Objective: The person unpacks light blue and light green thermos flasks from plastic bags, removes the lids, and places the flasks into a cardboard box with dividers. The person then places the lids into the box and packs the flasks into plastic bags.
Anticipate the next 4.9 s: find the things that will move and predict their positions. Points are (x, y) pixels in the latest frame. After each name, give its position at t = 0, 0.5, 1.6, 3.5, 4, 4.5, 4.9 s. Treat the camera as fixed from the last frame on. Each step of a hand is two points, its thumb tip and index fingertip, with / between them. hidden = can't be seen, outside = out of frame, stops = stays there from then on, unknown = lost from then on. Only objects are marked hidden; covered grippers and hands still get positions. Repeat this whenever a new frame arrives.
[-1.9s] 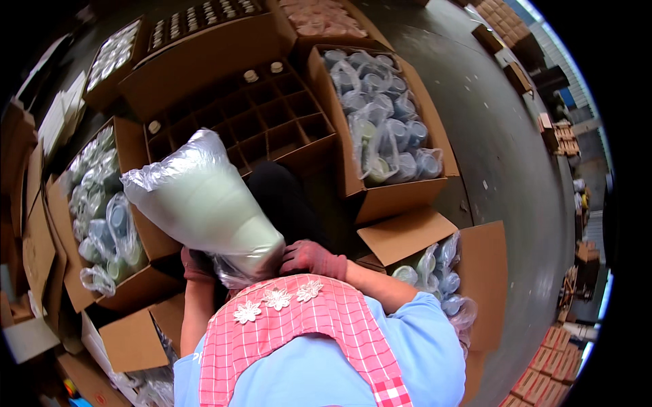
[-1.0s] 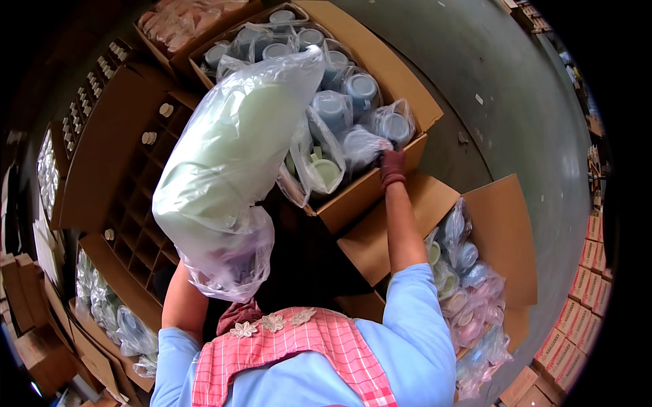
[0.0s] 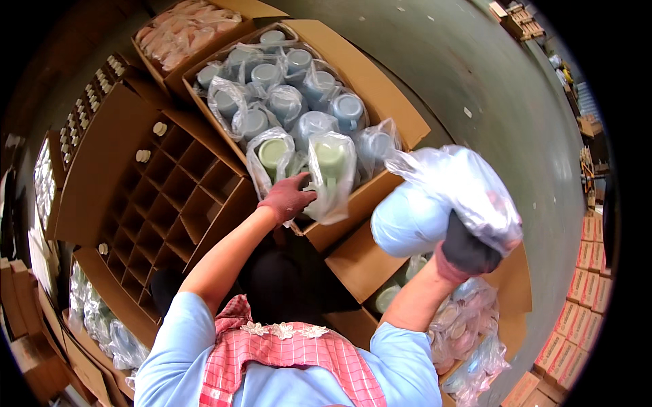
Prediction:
light blue thermos body: (428, 209) (141, 280) (158, 356) (122, 338) (112, 318) (130, 288) (135, 280)
clear plastic bag: (464, 188) (156, 270) (134, 218) (199, 262) stops
light blue base ring: hidden hidden (141, 330) (125, 299) (119, 282) (159, 228) (163, 234)
left hand: (314, 195)/(310, 184) (145, 263)/(163, 237) (139, 356)/(131, 341) (136, 368)/(123, 356) (121, 354)/(114, 336) (124, 321)/(127, 308) (130, 322)/(133, 307)
right hand: (479, 203)/(489, 195) (246, 388)/(225, 380) (134, 161)/(136, 143) (122, 261)/(122, 276) (125, 242)/(121, 255) (175, 247)/(167, 237) (140, 166)/(142, 156)

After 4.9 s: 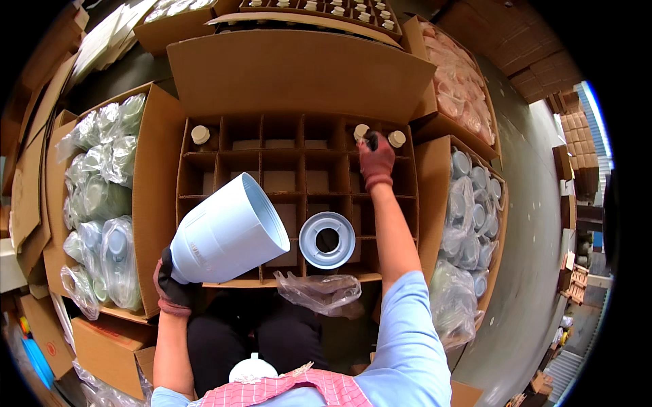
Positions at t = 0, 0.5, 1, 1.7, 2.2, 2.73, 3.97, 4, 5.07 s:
light blue thermos body: (229, 234) (224, 236) (213, 220) (201, 242) (199, 387) (205, 387) outside outside (214, 382)
silver glass liner with white stopper: (362, 134) (364, 137) (361, 138) (352, 273) outside outside outside outside (255, 387)
left hand: (158, 257)/(176, 242) (159, 253)/(175, 245) (153, 243)/(171, 242) (142, 283)/(164, 260) (119, 382)/(142, 341) (131, 388)/(151, 355) outside outside (151, 360)/(166, 350)
right hand: (357, 141)/(366, 135) (353, 130)/(369, 123) (352, 135)/(370, 119) (414, 271)/(419, 133) outside/(242, 388) outside unknown

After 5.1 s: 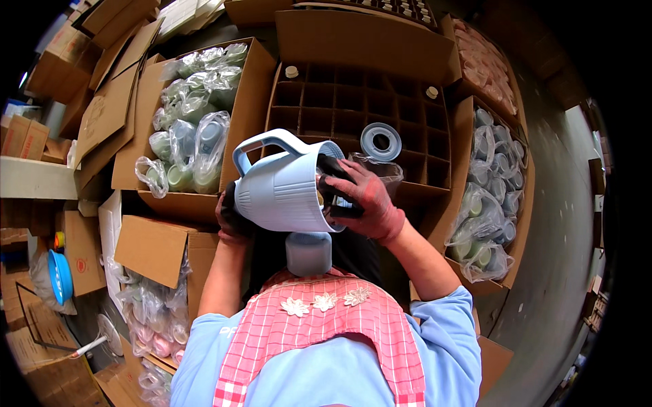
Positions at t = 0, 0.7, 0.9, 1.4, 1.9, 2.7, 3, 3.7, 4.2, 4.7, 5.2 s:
light blue thermos body: (287, 189) (267, 172) (271, 172) (279, 170) (284, 178) (294, 196) (305, 184) (316, 170) (316, 175) (324, 172) (319, 167)
light blue base ring: (380, 141) (381, 143) (379, 147) (374, 118) (335, 155) (350, 175) (380, 158) (395, 145) (385, 145) (389, 151) (376, 138)
silver glass liner with white stopper: (324, 189) (285, 168) (290, 167) (306, 162) hidden hidden hidden hidden hidden hidden hidden
left hand: (227, 187)/(245, 182) (212, 197)/(226, 181) unknown
right hand: (332, 217)/(323, 178) (397, 153)/(397, 132) (393, 166)/(387, 147) (385, 132)/(382, 117) (345, 209)/(354, 160) (354, 227)/(366, 186) (382, 167)/(381, 155) (390, 179)/(392, 154) (385, 180)/(386, 157) (380, 171)/(388, 154) (386, 153)/(383, 154)

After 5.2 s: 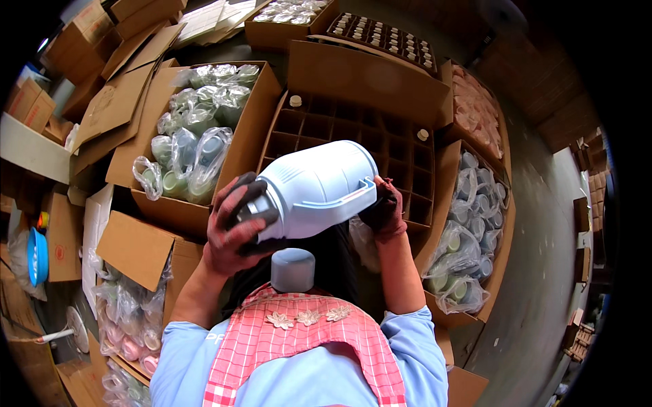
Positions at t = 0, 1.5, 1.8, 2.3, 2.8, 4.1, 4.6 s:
light blue thermos body: (314, 188) (299, 197) (312, 208) (317, 196) (318, 212) (213, 187) (238, 173)
light blue cup lid: (292, 270) (292, 270) (292, 270) (292, 270) (292, 270) (297, 268) (314, 204)
light blue base ring: (367, 169) (377, 187) (392, 202) (395, 190) (395, 205) hidden (180, 149)
left hand: (284, 245)/(268, 214) (225, 194)/(232, 171) (240, 195)/(238, 182) (250, 197)/(240, 175) (249, 229)/(235, 189) (201, 229)/(210, 217) (251, 244)/(249, 223)
right hand: (373, 184)/(371, 185) (375, 198)/(371, 178) (375, 210)/(378, 192) (382, 202)/(378, 188) (377, 199)/(368, 193) (300, 280)/(294, 236) (325, 195)/(315, 177)

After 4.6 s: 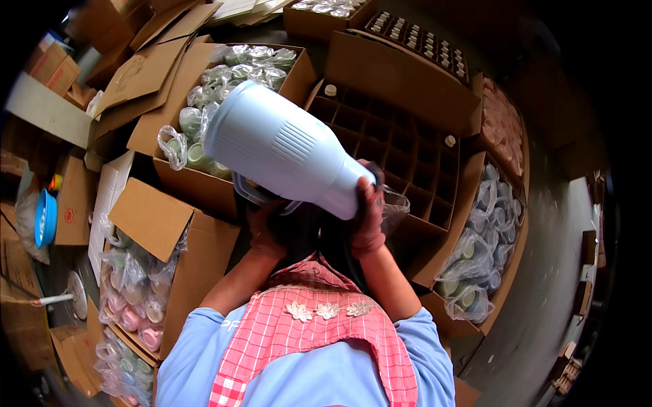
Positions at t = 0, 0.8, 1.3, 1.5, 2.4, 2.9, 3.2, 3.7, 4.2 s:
light blue thermos body: (282, 148) (344, 219) (344, 219) (344, 219) (285, 121) (258, 100) stops
clear plastic bag: (394, 208) (358, 155) (341, 147) (337, 151) (284, 135) (257, 103) (256, 97) stops
light blue base ring: (224, 115) (352, 200) (352, 200) (352, 200) hidden hidden hidden hidden hidden
left hand: (284, 221)/(283, 200) (285, 193)/(297, 164) (298, 159)/(298, 154) (290, 185)/(287, 187) (275, 169)/(280, 162) (261, 126)/(267, 129) (234, 102)/(226, 97) (224, 91)/(220, 95) (234, 101)/(220, 103)
right hand: (368, 181)/(357, 164) (384, 171)/(383, 171) (401, 180)/(388, 181) (403, 224)/(397, 216) (346, 225)/(343, 207) (336, 208)/(332, 197) (343, 205)/(340, 194) (344, 210)/(341, 196) (350, 221)/(346, 203)

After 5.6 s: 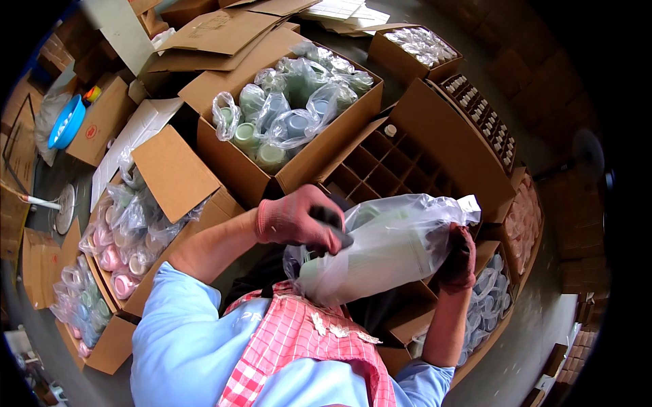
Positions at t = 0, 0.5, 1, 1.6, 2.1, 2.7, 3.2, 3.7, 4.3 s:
light green thermos body: (372, 252) (368, 254) (368, 267) (390, 228) (386, 203) (380, 185) (322, 153) (318, 150) (311, 145)
clear plastic bag: (392, 239) (469, 260) (371, 321) stops
light green base ring: hidden (410, 232) (417, 246) (453, 230) (432, 214) (430, 195) (392, 191) (387, 195) (387, 195)
left hand: (335, 241)/(330, 234) (355, 259)/(362, 216) (346, 284)/(358, 236) (344, 265)/(340, 206) (326, 203)/(327, 174) (338, 193)/(328, 151) (268, 149)/(280, 149) (268, 147)/(277, 149) (271, 152)/(269, 149)
right hand: (461, 226)/(452, 223) (494, 261)/(499, 256) (415, 251)/(417, 245) (452, 251)/(440, 239) (482, 260)/(458, 254) (446, 206)/(428, 193) (379, 204)/(383, 198) (381, 138)/(392, 126) (397, 133)/(409, 115)

